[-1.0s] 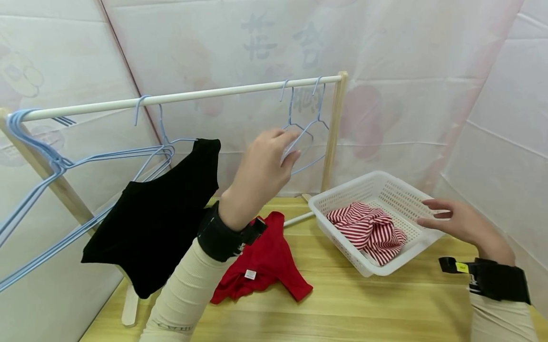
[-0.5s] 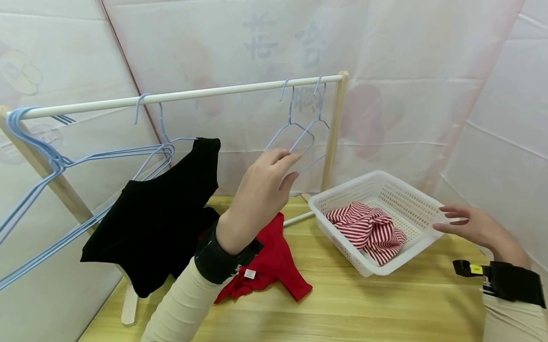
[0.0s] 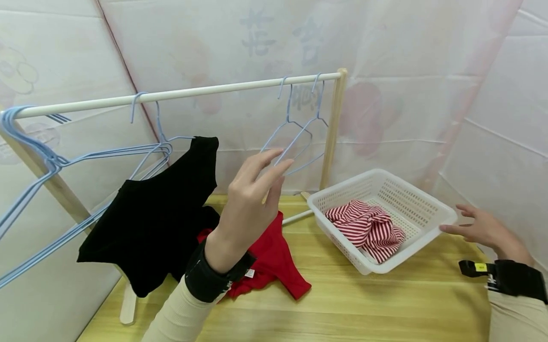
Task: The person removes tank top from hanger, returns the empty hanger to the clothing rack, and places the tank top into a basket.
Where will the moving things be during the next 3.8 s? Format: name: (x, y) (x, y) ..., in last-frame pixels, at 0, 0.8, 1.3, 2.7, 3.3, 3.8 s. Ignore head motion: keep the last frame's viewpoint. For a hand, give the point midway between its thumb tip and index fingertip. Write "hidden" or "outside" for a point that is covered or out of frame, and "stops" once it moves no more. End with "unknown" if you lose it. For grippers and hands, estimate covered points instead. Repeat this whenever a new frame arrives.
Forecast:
left hand: (293, 172) (279, 209) (271, 215) (257, 245) (253, 255) (252, 252)

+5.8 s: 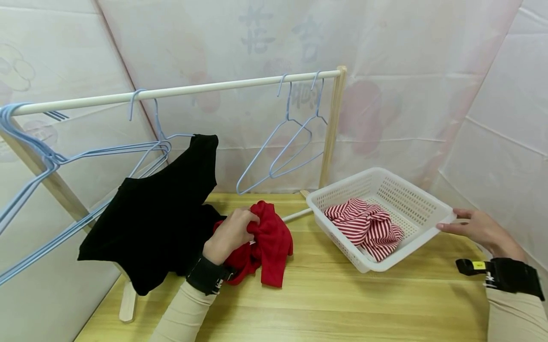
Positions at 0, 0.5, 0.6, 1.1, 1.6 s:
red tank top: (264, 242) (266, 239) (267, 237) (279, 228) (292, 220)
left hand: (259, 234) (262, 230) (263, 228) (275, 219) (292, 213)

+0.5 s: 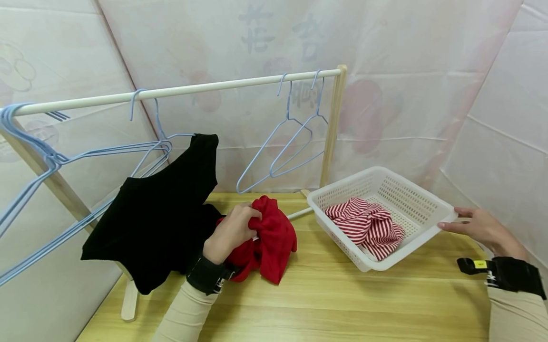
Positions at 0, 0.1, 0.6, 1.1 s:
red tank top: (267, 238) (268, 237) (280, 227) (293, 220)
left hand: (263, 229) (264, 228) (276, 218) (293, 212)

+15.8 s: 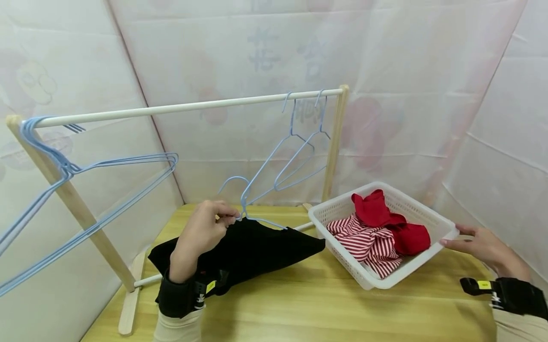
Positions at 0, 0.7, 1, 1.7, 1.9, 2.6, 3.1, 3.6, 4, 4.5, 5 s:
light blue wire hanger: (244, 216) (246, 216) (247, 216) (247, 217) (248, 217) (252, 220) (249, 219) (233, 218) (220, 219) (210, 216) (207, 215)
left hand: (238, 220) (239, 221) (241, 221) (241, 220) (241, 220) (245, 223) (242, 223) (225, 221) (214, 222) (204, 221) (199, 221)
right hand: (460, 234) (466, 219) (443, 204) (341, 218) (325, 223) (296, 244) (294, 246) (297, 246) (299, 249) (304, 247) (306, 243)

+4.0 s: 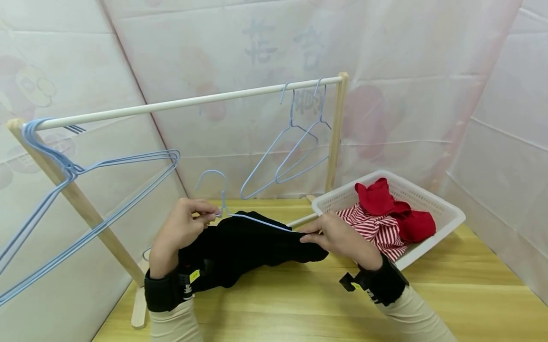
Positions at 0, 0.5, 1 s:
light blue wire hanger: (223, 214) (213, 212) (210, 211)
left hand: (217, 217) (208, 216) (203, 216)

